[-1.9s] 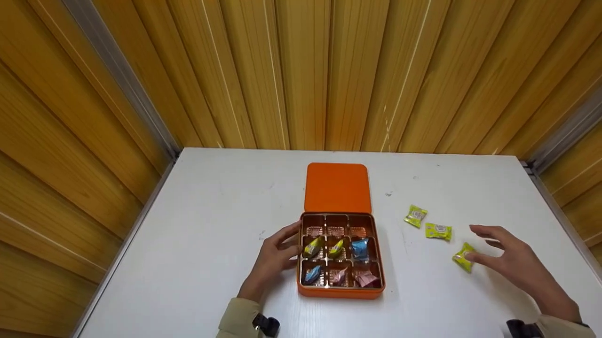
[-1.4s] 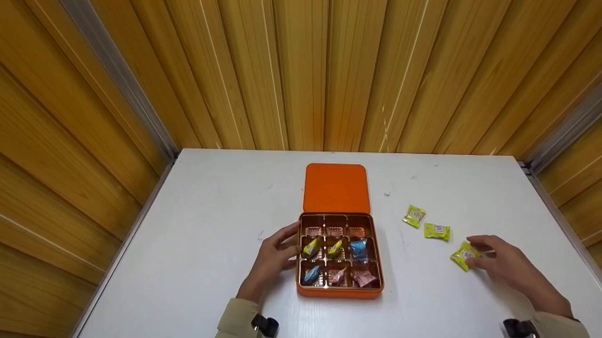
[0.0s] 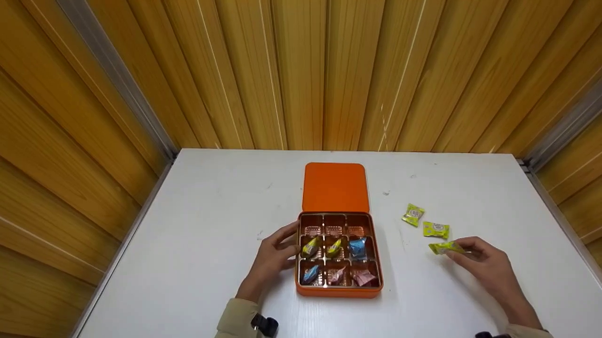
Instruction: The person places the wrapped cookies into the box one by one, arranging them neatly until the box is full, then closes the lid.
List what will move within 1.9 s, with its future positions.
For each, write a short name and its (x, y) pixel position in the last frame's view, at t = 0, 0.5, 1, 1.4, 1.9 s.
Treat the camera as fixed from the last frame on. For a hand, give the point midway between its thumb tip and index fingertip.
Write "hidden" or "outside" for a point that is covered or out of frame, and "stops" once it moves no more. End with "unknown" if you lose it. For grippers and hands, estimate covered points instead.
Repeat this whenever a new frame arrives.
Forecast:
yellow-green wrapped cookie: (446, 247) (420, 243) (390, 230) (365, 219) (338, 210)
right hand: (456, 251) (429, 247) (398, 236) (375, 224) (349, 215)

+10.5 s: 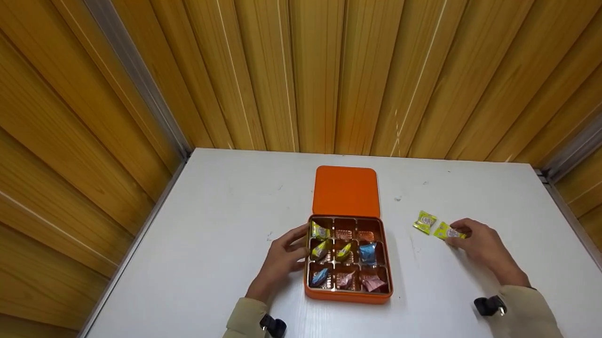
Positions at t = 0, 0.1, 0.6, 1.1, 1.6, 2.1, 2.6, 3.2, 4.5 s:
yellow-green wrapped cookie: (449, 232) (449, 232) (447, 233) (446, 233) (444, 231) (432, 229) (413, 227) (396, 221) (353, 222)
right hand: (456, 237) (455, 237) (451, 238) (448, 236) (446, 234) (435, 233) (419, 232) (398, 227) (359, 228)

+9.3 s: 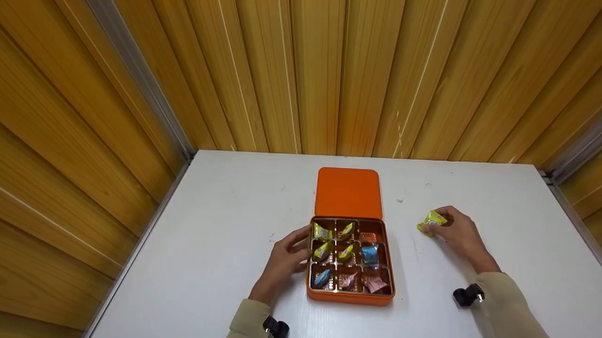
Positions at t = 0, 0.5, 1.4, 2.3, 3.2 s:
yellow-green wrapped cookie: (431, 223) (427, 224) (403, 225) (379, 225) (373, 230)
right hand: (433, 223) (430, 226) (406, 229) (381, 229) (377, 233)

